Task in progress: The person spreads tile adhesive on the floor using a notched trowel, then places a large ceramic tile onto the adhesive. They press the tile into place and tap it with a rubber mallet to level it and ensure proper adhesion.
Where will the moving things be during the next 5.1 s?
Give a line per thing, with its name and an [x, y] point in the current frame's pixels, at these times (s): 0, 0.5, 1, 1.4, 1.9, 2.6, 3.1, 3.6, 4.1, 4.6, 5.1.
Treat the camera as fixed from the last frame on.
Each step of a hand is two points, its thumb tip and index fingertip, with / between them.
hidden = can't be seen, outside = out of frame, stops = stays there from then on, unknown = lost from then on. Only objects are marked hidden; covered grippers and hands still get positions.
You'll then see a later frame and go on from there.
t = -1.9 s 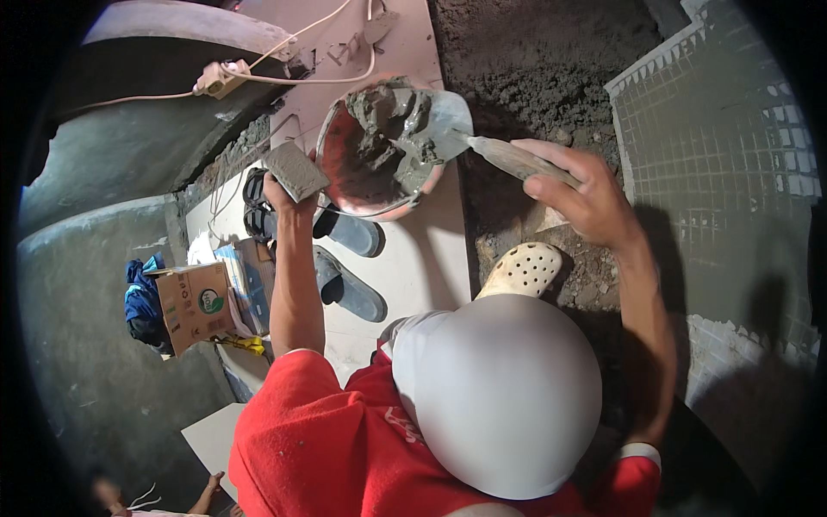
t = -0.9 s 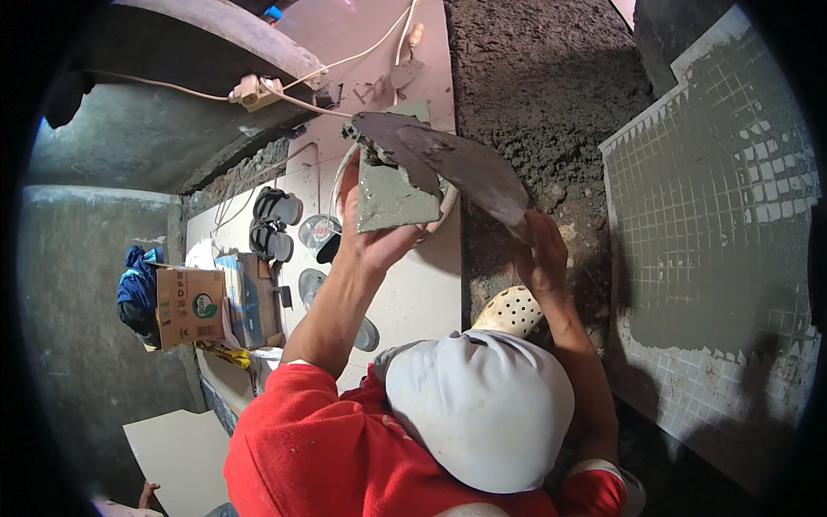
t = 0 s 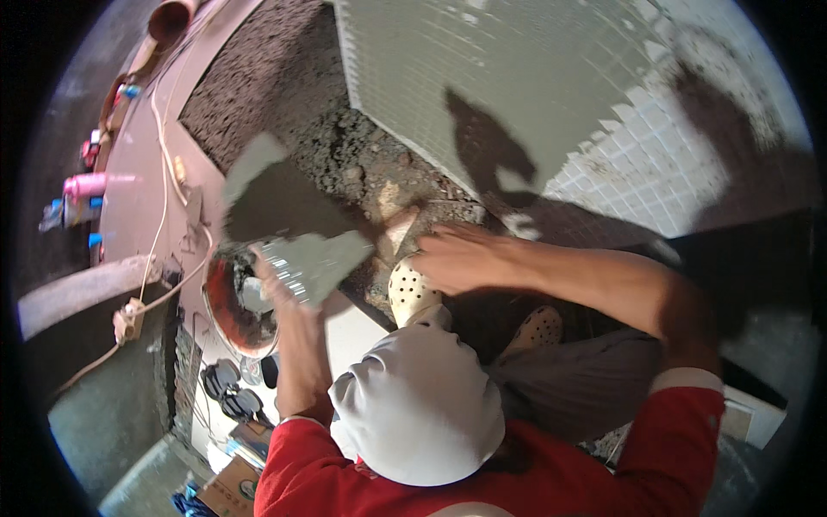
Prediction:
flat rectangular spreading trowel: [295, 220] [503, 239] [531, 221] [605, 151] [512, 238] [556, 211] [510, 129] [409, 9] [556, 25] [409, 19] [695, 89]
left hand: [269, 242]/[282, 221] [484, 235]/[498, 222] [519, 213]/[510, 204] [586, 129]/[580, 131] [510, 243]/[501, 220] [551, 213]/[539, 194] [681, 75]/[659, 29] outside [552, 39]/[508, 28] [398, 2]/[385, 26] [677, 77]/[636, 35]
right hand: [434, 287]/[424, 270] [619, 334]/[624, 299] [620, 345]/[621, 310] [617, 345]/[618, 307] [619, 341]/[618, 305] [614, 345]/[611, 308] [610, 337]/[608, 302] [604, 324]/[602, 292] [605, 316]/[599, 284] [611, 319]/[604, 290] [609, 308]/[602, 281]

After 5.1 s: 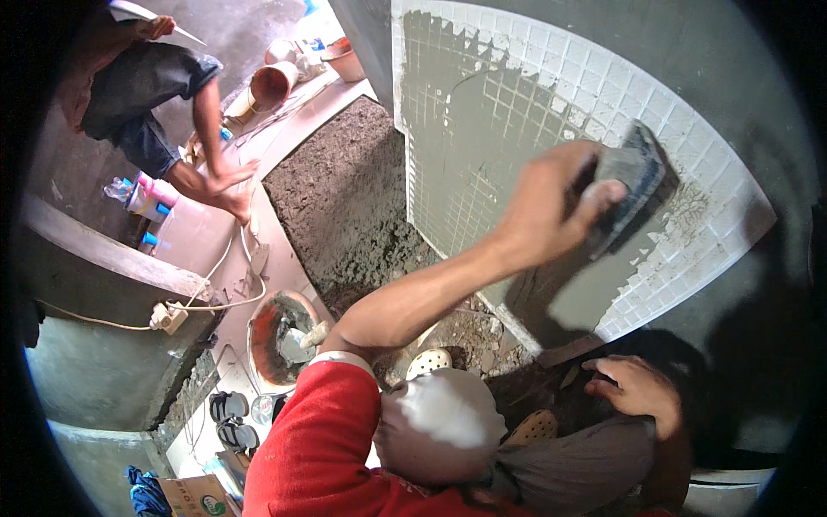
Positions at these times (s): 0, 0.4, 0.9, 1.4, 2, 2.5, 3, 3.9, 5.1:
flat rectangular spreading trowel: [628, 185] [448, 57] [552, 110] [416, 43] [573, 120] [648, 255] [577, 285] [673, 299] [522, 332]
left hand: [607, 180]/[587, 158] [444, 56]/[425, 59] [525, 114]/[500, 113] [410, 35]/[398, 38] [563, 137]/[534, 127] [635, 285]/[614, 251] [571, 282]/[553, 286] [546, 391]/[559, 360] [384, 464]/[404, 461]
right hand: [593, 391]/[589, 369] [590, 396]/[587, 373] [587, 386]/[585, 362] [588, 391]/[587, 367] [587, 400]/[582, 378] [620, 371]/[630, 346] [569, 349]/[587, 322] [667, 320]/[666, 302] [519, 331]/[528, 334]

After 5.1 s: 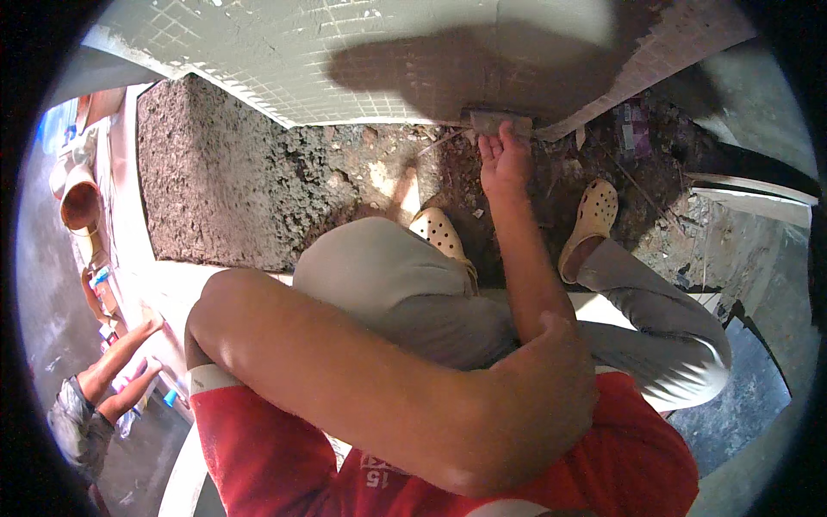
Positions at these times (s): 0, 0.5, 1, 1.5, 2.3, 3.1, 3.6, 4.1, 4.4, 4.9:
flat rectangular spreading trowel: [500, 123] [520, 125] [511, 8] [567, 149] [549, 107] [659, 65] [599, 29] outside hidden hidden
left hand: [544, 405]/[551, 378] [549, 393]/[555, 366] [530, 386]/[534, 368] [529, 397]/[528, 379] [524, 388]/[514, 374] [499, 391]/[494, 369] [507, 379]/[505, 360] [502, 366]/[501, 344] [511, 362]/[509, 333] [530, 375]/[515, 333]
right hand: [499, 125]/[507, 120] [529, 128]/[537, 120] [515, 27]/[527, 18] [571, 163]/[576, 145] [555, 109]/[557, 108] [648, 72]/[660, 78] [591, 48]/[612, 50] outside unknown

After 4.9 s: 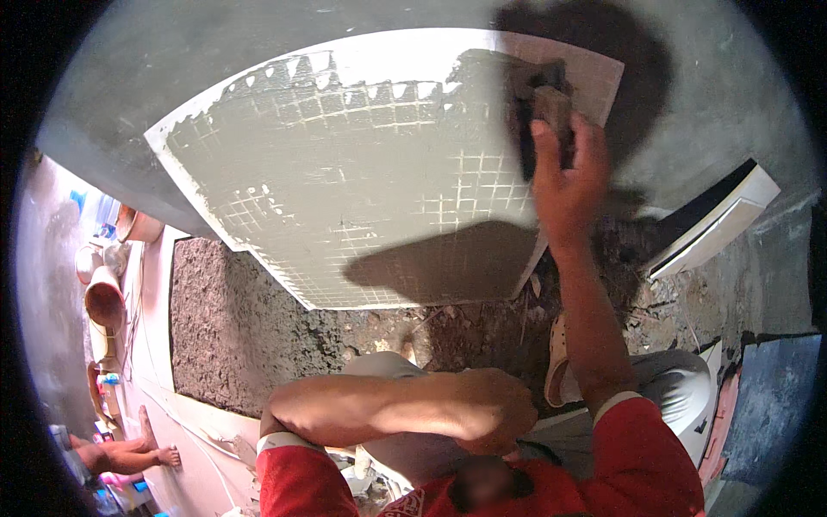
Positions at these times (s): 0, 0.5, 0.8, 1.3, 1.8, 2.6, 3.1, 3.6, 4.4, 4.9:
flat rectangular spreading trowel: [545, 114] [401, 81] [412, 200] [360, 186] [327, 194] [266, 213] [149, 196] [762, 115] [257, 199] [219, 183]
left hand: [512, 457]/[495, 433] [514, 443]/[517, 422] [519, 438]/[515, 419] [534, 439]/[528, 413] [526, 415]/[534, 393] [522, 327]/[514, 312] [533, 407]/[527, 380] [522, 428]/[519, 398] [531, 396]/[530, 362] [525, 391]/[527, 354]
right hand: [533, 129]/[553, 115] [431, 118]/[413, 84] [437, 204]/[423, 177] [387, 184]/[371, 159] [342, 182]/[323, 162] [270, 207]/[266, 195] [177, 188]/[178, 157] [728, 95]/[739, 84] [266, 185]/[258, 175] [222, 177]/[225, 174]

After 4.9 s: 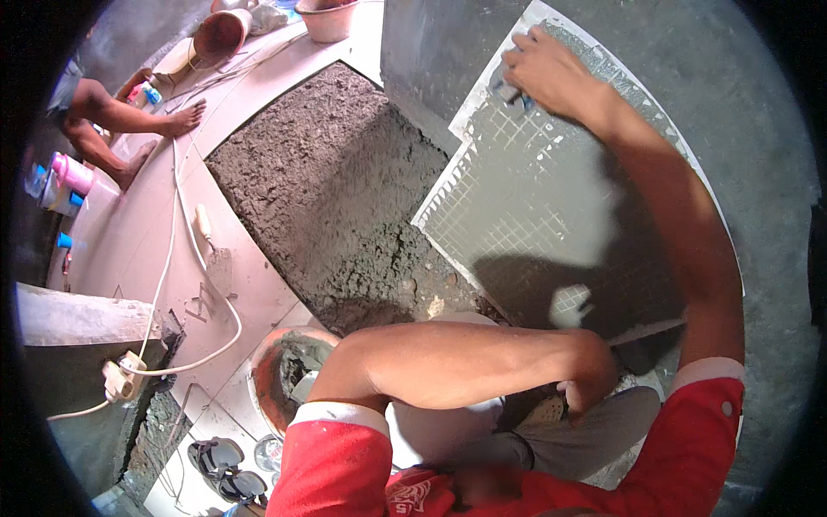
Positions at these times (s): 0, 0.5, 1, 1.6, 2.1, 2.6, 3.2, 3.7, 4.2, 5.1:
flat rectangular spreading trowel: [513, 85] [528, 61] [497, 198] [540, 273] [601, 199] [719, 245] [732, 318] [735, 306] [725, 319] [727, 308]
left hand: [566, 420]/[572, 398] [557, 421]/[545, 390] [566, 429]/[566, 405] [556, 437]/[563, 411] [554, 434]/[557, 412] [556, 418]/[551, 392] [604, 362]/[579, 331] [580, 367]/[555, 332] [572, 371]/[552, 342] [569, 373]/[546, 347]
right hand: [524, 88]/[522, 87] [542, 70]/[542, 55] [517, 187]/[511, 178] [547, 272]/[545, 261] [581, 223]/[579, 206] [698, 256]/[712, 239] [687, 301]/[704, 300] [670, 266]/[682, 272] [649, 271]/[660, 271] [663, 262]/[672, 266]

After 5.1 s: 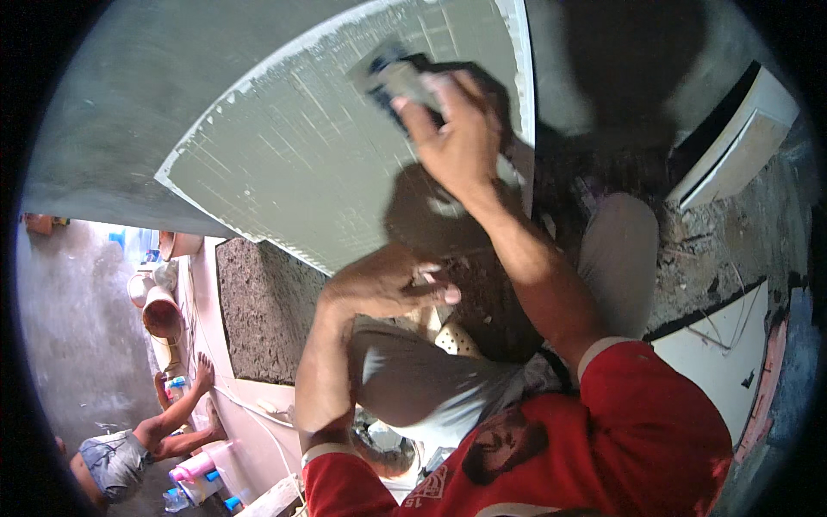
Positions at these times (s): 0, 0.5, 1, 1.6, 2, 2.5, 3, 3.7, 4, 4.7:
flat rectangular spreading trowel: [398, 85] [489, 150] [443, 175] [489, 205] [371, 273] [333, 395] [372, 437] [354, 436] stops
large ceramic tile with notched corner: [362, 136] [362, 136] [362, 136] [362, 136] [362, 136] [362, 136] [362, 136] [362, 136] [375, 170] [415, 165]
left hand: [454, 302]/[432, 290] [453, 317]/[442, 302] [466, 324]/[447, 311] [485, 309]/[466, 284] [572, 259]/[549, 244] [538, 404]/[525, 356] [468, 455]/[441, 425] [386, 315]/[378, 292] [367, 313]/[362, 298] [211, 434]/[212, 443]
right hand: [409, 108]/[432, 88] [473, 172]/[491, 168] [446, 196]/[463, 186] [478, 217]/[500, 212] [382, 279]/[390, 258] [335, 383]/[321, 380] [364, 429]/[364, 434] [369, 81]/[347, 70] [437, 30]/[408, 15] [440, 52]/[439, 41]

